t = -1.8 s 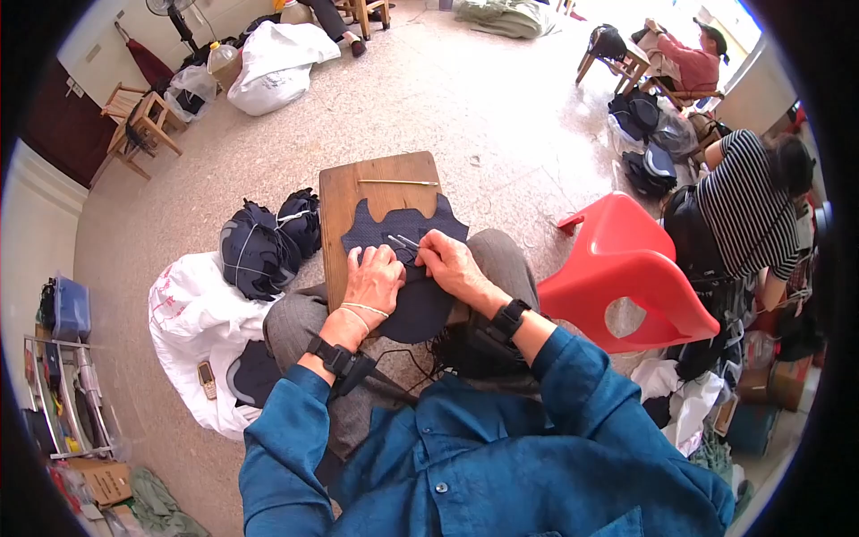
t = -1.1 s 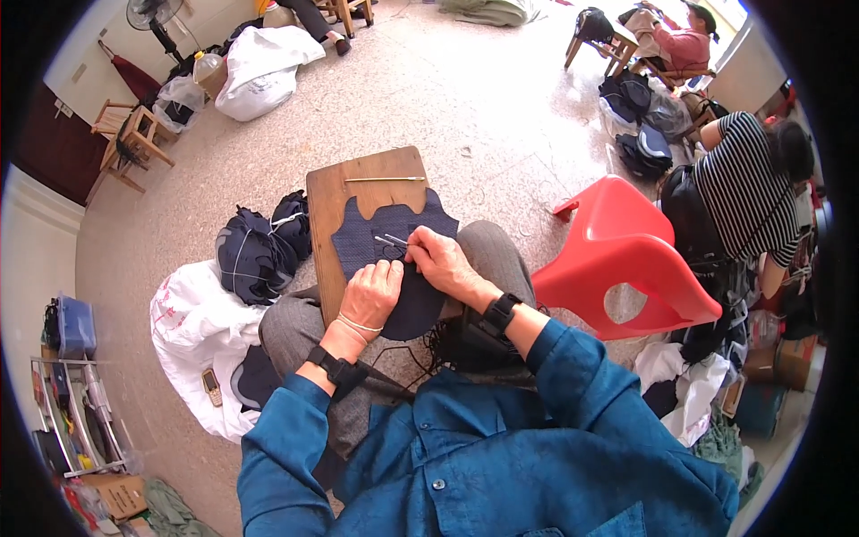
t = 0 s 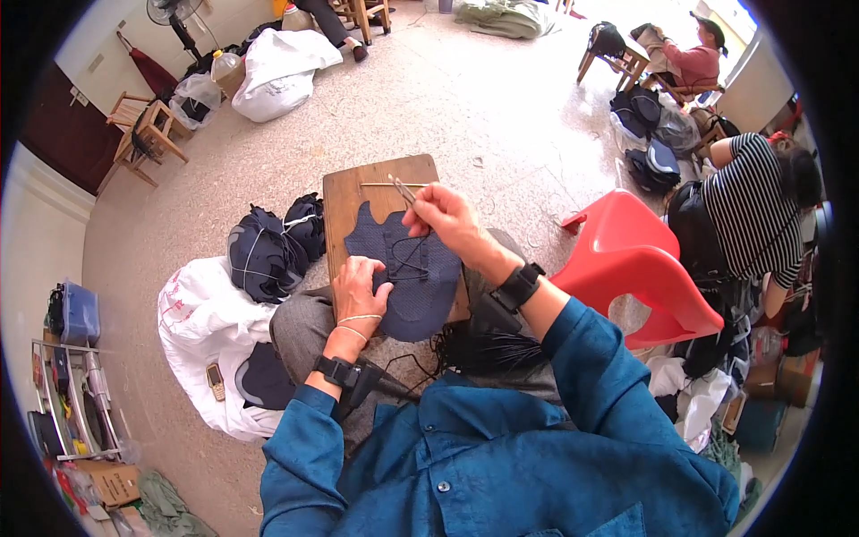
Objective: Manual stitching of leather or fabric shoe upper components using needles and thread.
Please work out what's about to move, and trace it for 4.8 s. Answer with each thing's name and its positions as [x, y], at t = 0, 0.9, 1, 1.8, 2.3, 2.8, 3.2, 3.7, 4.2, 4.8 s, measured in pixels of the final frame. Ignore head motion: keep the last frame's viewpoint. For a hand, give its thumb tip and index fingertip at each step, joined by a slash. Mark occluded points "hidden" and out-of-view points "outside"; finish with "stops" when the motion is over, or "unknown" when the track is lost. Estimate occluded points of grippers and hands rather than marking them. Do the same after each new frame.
navy fabric shoe upper: [408, 268] [391, 261] [386, 263] [394, 278] [390, 276] [387, 275] [394, 279] stops
black lace with metal needle tips: [413, 244] [391, 230] [389, 253] [361, 276] [365, 246] [363, 236] [371, 233] [381, 240] [390, 232] [385, 231]
left hand: [388, 287]/[381, 269] [389, 231]/[389, 237] [377, 228]/[383, 242] [345, 253]/[354, 265] [357, 206]/[371, 214] [352, 189]/[368, 196] [370, 200]/[379, 197] [351, 230]/[363, 221] [394, 261]/[394, 256] [387, 225]/[389, 217]
right hand: [415, 202]/[412, 207] [410, 228]/[402, 216] [410, 262]/[401, 246] [405, 289]/[398, 268] [408, 285]/[398, 270] [406, 286]/[398, 270] [367, 255]/[368, 239] [372, 218]/[366, 224] [377, 207]/[364, 215] [371, 210]/[355, 213]

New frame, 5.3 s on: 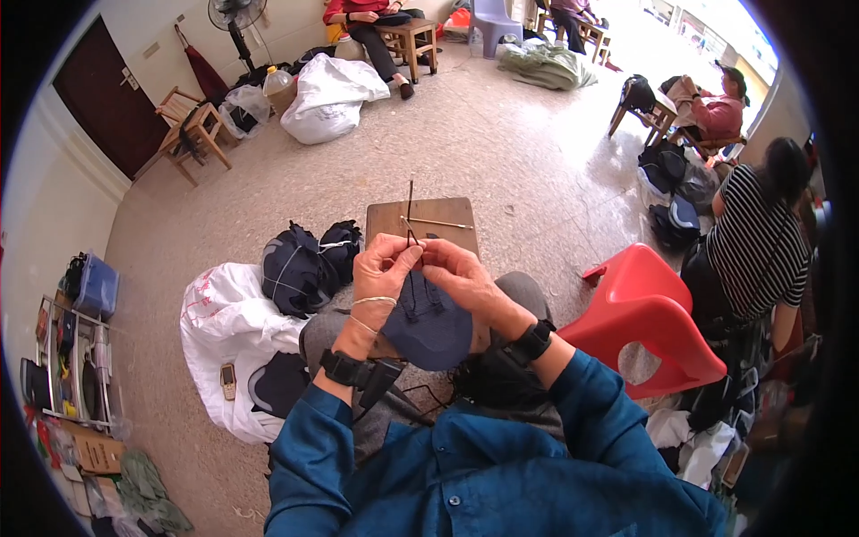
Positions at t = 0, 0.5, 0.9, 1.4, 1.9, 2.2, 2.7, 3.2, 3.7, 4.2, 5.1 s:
black lace with metal needle tips: [415, 268] [415, 275] [401, 284] [407, 294] [413, 301] [415, 302] [421, 296] [425, 301] [423, 300] [420, 306] [429, 304]
left hand: [419, 248]/[420, 245] [408, 240]/[410, 238] [379, 250]/[383, 245] [406, 304]/[404, 296] [409, 323]/[405, 311] [411, 323]/[407, 311] [411, 324]/[407, 312] [423, 307]/[417, 306] [413, 311]/[409, 311] [406, 309]/[406, 305] [424, 319]/[419, 316]
right hand: [423, 262]/[413, 244] [422, 252]/[415, 255] [443, 276]/[443, 273] [415, 317]/[416, 312] [418, 318]/[420, 315] [422, 321]/[424, 318] [445, 296]/[438, 292] [444, 317]/[441, 299] [448, 317]/[446, 298] [448, 327]/[448, 315] [437, 319]/[437, 313]

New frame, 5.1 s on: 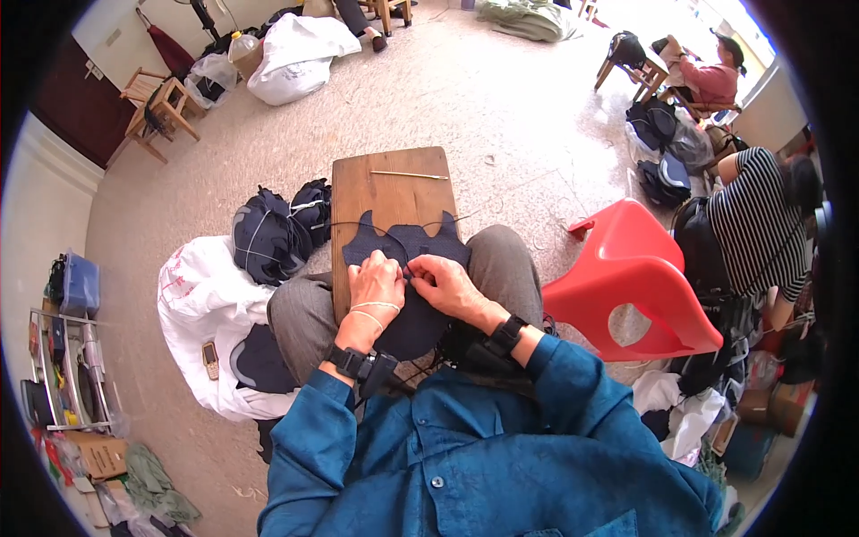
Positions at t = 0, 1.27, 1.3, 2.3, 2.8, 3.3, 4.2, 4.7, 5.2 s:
navy fabric shoe upper: [405, 279] [412, 288] [411, 287] [405, 288] [403, 288] [394, 296] [389, 294] [400, 281] [407, 282]
black lace with metal needle tips: [404, 263] [397, 236] [396, 234] [395, 239] [404, 245] [384, 250] [365, 255] [356, 260] [396, 261]
left hand: [400, 279]/[394, 277] [404, 215]/[412, 212] [403, 212]/[411, 209] [401, 201]/[410, 206] [412, 219]/[413, 217] [393, 216]/[397, 215] [369, 227]/[380, 227] [347, 235]/[357, 234] [385, 231]/[390, 227]
right hand: [412, 279]/[413, 273] [405, 286]/[406, 277] [405, 288]/[406, 278] [402, 290]/[402, 278] [404, 293]/[395, 274] [389, 297]/[383, 286] [379, 287]/[383, 285] [410, 263]/[397, 257] [398, 277]/[398, 272]

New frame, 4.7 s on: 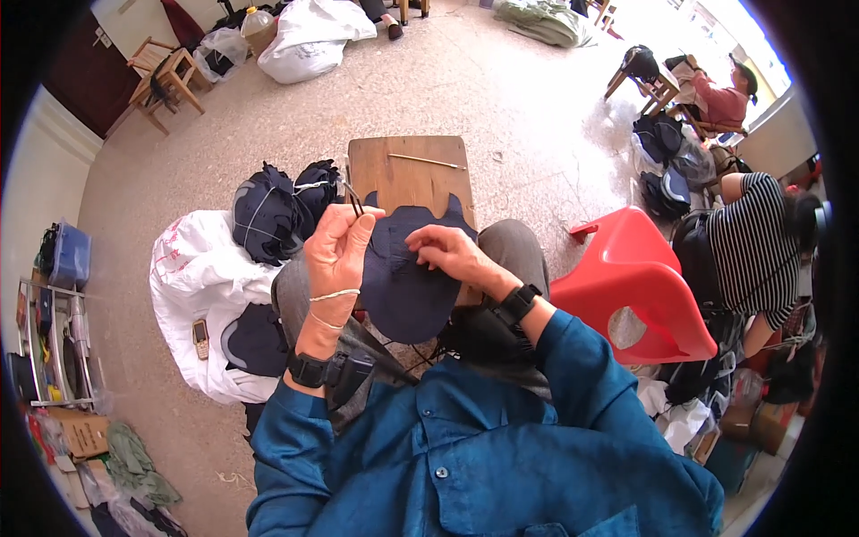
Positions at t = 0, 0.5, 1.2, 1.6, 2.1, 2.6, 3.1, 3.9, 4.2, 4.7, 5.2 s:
black lace with metal needle tips: [376, 242] [411, 246] [402, 258] [432, 253] [446, 274] [432, 272] [435, 273] [432, 266] [425, 269] [426, 268] [380, 270]
left hand: [369, 215]/[379, 215] [410, 214]/[414, 210] [326, 224]/[335, 222] [399, 277]/[399, 266] [399, 276]/[397, 267] [419, 272]/[417, 270] [425, 288]/[423, 279] [422, 264]/[423, 261] [412, 264]/[414, 262] [416, 262]/[414, 259] [322, 258]/[321, 258]
right hand: [421, 251]/[408, 244] [408, 264]/[407, 259] [426, 239]/[418, 233] [482, 213]/[478, 208] [539, 229]/[535, 230] [449, 272]/[447, 265] [453, 265]/[455, 265] [451, 265]/[447, 254] [449, 263]/[444, 258] [447, 261]/[444, 255] [446, 258]/[442, 250]

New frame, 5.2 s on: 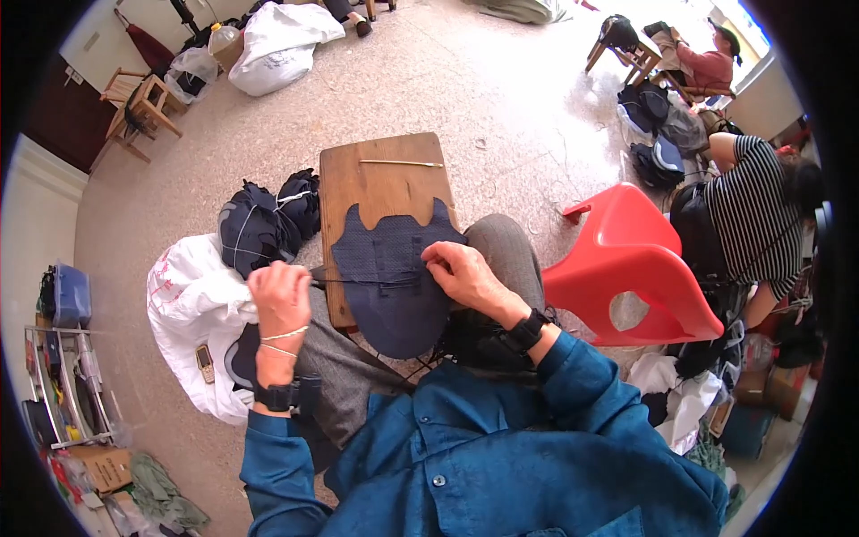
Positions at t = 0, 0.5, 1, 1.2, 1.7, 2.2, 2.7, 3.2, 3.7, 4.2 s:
black lace with metal needle tips: [365, 282] [386, 275] [380, 278] [376, 280] [336, 279] [313, 274] [307, 274] [331, 285] stops
left hand: [306, 277]/[305, 277] [376, 270]/[380, 264] [362, 272]/[371, 263] [339, 274]/[347, 265] [311, 287]/[315, 276] [290, 292]/[292, 279] [289, 293]/[292, 282] [314, 293]/[322, 287] [318, 297]/[326, 290] [324, 299]/[330, 291]
right hand: [432, 262]/[427, 254] [391, 273]/[385, 264] [394, 275]/[388, 267] [404, 266]/[398, 263] [351, 281]/[344, 268] [330, 278]/[331, 268] [318, 276]/[312, 270] [343, 289]/[339, 283] [341, 294]/[339, 290] [342, 296]/[342, 294]

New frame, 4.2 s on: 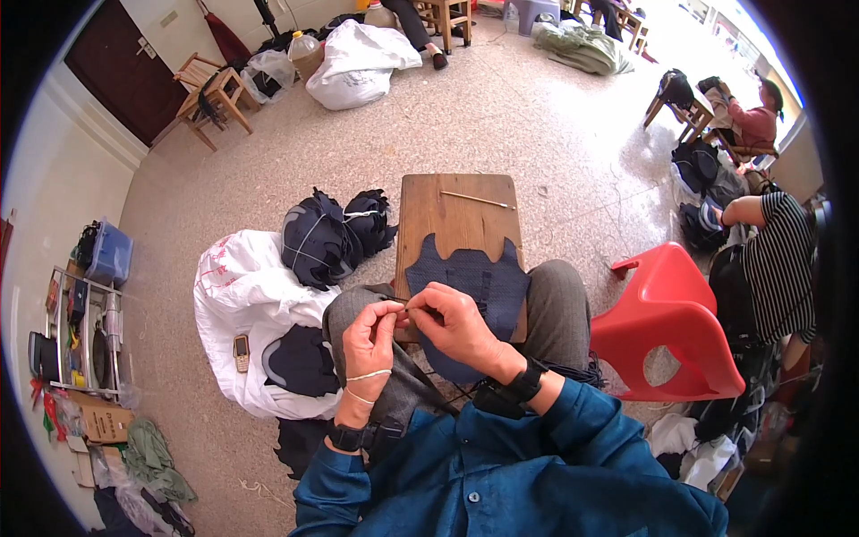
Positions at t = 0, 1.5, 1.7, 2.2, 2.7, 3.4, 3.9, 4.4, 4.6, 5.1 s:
black lace with metal needle tips: [405, 306] [410, 307] [410, 309] [413, 311] [449, 308] [459, 304] [459, 307] [470, 301] [471, 299] [459, 303]
left hand: [394, 312]/[400, 305] [396, 316]/[401, 314] [401, 318]/[406, 317] [406, 321]/[410, 320] [405, 308]/[412, 300] [433, 284]/[440, 279] [398, 245]/[400, 235] [434, 257]/[449, 275] [439, 263]/[452, 276] [445, 283]/[448, 284]
right hand: [413, 311]/[413, 310] [423, 314]/[422, 311] [419, 319]/[418, 315] [423, 320]/[422, 318] [491, 290]/[484, 288] [490, 289]/[482, 287] [489, 292]/[480, 290] [475, 273]/[463, 274] [472, 267]/[458, 273] [460, 288]/[454, 286]

